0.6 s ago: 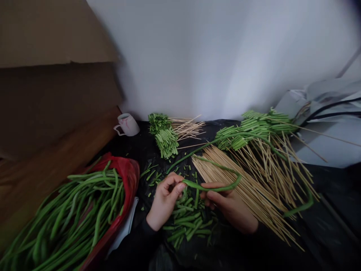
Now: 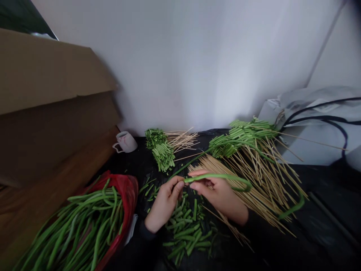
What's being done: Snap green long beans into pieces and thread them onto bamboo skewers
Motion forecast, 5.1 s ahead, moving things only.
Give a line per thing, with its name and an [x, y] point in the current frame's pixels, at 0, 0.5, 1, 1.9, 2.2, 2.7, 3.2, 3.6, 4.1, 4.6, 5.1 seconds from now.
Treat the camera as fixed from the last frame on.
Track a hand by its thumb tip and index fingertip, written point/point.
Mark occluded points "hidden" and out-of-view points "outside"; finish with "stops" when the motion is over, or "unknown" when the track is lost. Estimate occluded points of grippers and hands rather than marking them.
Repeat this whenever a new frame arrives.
green long bean: [217, 176] [219, 192] [221, 180] [224, 186] [224, 179] [222, 182] [220, 191] [220, 188] [216, 196] [216, 194] [217, 190]
left hand: [186, 183]/[187, 191] [189, 196]/[189, 201] [192, 199]/[193, 211] [192, 200]/[193, 208] [190, 194]/[191, 209] [191, 193]/[190, 204] [190, 195]/[190, 198] [193, 197]/[194, 203] [176, 194]/[179, 200] unknown
right hand: [193, 184]/[189, 180] [189, 192]/[192, 194] [195, 189]/[198, 196] [192, 194]/[195, 198] [197, 187]/[200, 194] [192, 192]/[191, 191] [190, 195]/[192, 197] [194, 188]/[194, 190] [194, 190]/[194, 189] [194, 188]/[195, 194] [194, 189]/[195, 194]

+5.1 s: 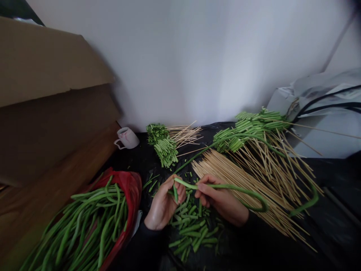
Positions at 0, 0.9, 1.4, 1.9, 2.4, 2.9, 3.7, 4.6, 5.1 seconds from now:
green long bean: [223, 187] [222, 184] [224, 181] [228, 175] [221, 180] [189, 187] [204, 189] [181, 180] [184, 176]
left hand: [178, 180]/[176, 191] [160, 175]/[164, 180] [156, 178]/[161, 181] [171, 184]/[172, 185] [186, 187]/[186, 189] [187, 187]/[187, 190] [209, 215]/[208, 216] [143, 172]/[145, 167] [146, 173]/[145, 170]
right hand: [198, 185]/[199, 191] [200, 183]/[204, 188] [209, 179]/[215, 184] [216, 173]/[222, 178] [201, 183]/[201, 190] [194, 203]/[191, 193] [217, 199]/[202, 184] [201, 189]/[200, 193] [211, 181]/[205, 174]

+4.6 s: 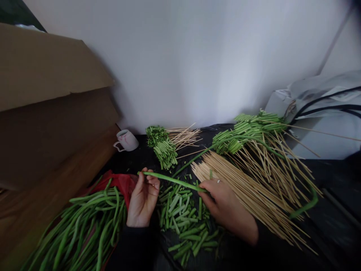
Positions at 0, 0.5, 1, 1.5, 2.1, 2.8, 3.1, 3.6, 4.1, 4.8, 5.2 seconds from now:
green long bean: [180, 182] [184, 178] [243, 188] [234, 195] [228, 211] [243, 219] [237, 228] [240, 214] [239, 214] [237, 247] [238, 214]
handful of snapped bean pieces: hidden hidden hidden hidden hidden hidden hidden [161, 183] [164, 189] [182, 205] [172, 197]
left hand: [143, 175]/[145, 170] [145, 175]/[144, 173] [183, 189]/[181, 185] [185, 192]/[187, 185] [185, 194]/[187, 191] [182, 187]/[182, 190] [181, 187]/[181, 188] [155, 176]/[156, 178] [178, 185]/[177, 180] [195, 205]/[193, 211] [188, 194]/[187, 190]
right hand: [201, 192]/[200, 195] [210, 184]/[204, 177] [208, 177]/[201, 171] [199, 191]/[198, 191] [198, 196]/[194, 193] [195, 195]/[192, 194] [195, 198]/[190, 197] [198, 192]/[196, 195] [199, 191]/[197, 193] [197, 201]/[193, 197] [199, 192]/[196, 191]

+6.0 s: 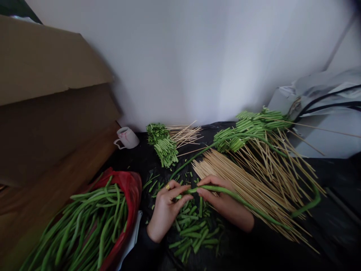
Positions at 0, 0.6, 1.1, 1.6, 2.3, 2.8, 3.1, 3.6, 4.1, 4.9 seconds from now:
green long bean: [237, 198] [239, 197] [223, 213] [236, 206] [211, 228] [211, 230] [223, 209] [240, 194] [223, 178] [223, 195]
handful of snapped bean pieces: [178, 196] [174, 196] [160, 185] [156, 185] [168, 193] [180, 200] [184, 218] [173, 195] [177, 200] [170, 192]
left hand: [190, 196]/[191, 187] [187, 192]/[189, 193] [172, 181]/[173, 181] [152, 174]/[152, 175] [183, 187]/[181, 192] [190, 198]/[191, 204] [205, 233]/[200, 235] [189, 193]/[190, 194] [196, 201]/[194, 198] [183, 186]/[185, 191]
right hand: [199, 189]/[198, 190] [202, 185]/[202, 188] [197, 196]/[196, 197] [203, 182]/[206, 185] [195, 207]/[193, 210] [197, 204]/[198, 213] [203, 187]/[203, 191] [197, 190]/[201, 193] [194, 193]/[197, 196] [194, 193]/[197, 197]

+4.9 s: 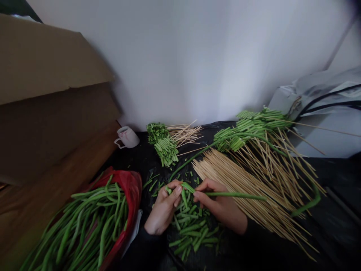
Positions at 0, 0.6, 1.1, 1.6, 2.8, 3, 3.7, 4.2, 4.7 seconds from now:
green long bean: [223, 194] [240, 197] [232, 181] [222, 187] [190, 174] [193, 170] [217, 161] [217, 187] [209, 186]
handful of snapped bean pieces: [170, 191] [185, 206] [182, 204] [164, 187] [188, 212] [166, 192] [148, 181] [177, 197] [182, 201]
left hand: [183, 185]/[185, 191] [196, 203]/[197, 207] [198, 202]/[196, 214] [174, 178]/[178, 183] [193, 204]/[198, 207] [176, 186]/[178, 190] [162, 176]/[159, 175] [193, 197]/[195, 192] [194, 198]/[196, 199]
right hand: [194, 193]/[197, 196] [195, 196]/[197, 200] [195, 197]/[199, 202] [197, 188]/[202, 193] [198, 196]/[197, 204] [193, 198]/[188, 199] [216, 168]/[212, 169] [196, 193]/[197, 190] [197, 190]/[200, 193]

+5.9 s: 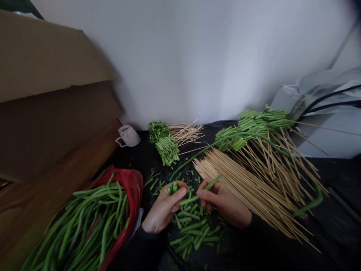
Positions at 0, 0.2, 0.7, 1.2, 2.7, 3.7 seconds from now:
green long bean: [203, 190] [205, 185] [185, 177] [196, 176] [202, 188] [193, 195]
handful of snapped bean pieces: [173, 188] [180, 198] [173, 191] [181, 196] [176, 196] [188, 205]
left hand: [187, 187]/[188, 191] [198, 201]/[195, 205] [188, 188]/[188, 189] [193, 193]/[195, 191] [193, 194]/[199, 196] [190, 204]/[195, 201]
right hand: [197, 192]/[200, 196] [197, 191]/[197, 192] [194, 199]/[193, 205] [200, 197]/[200, 205] [205, 181]/[206, 185] [200, 199]/[196, 199]

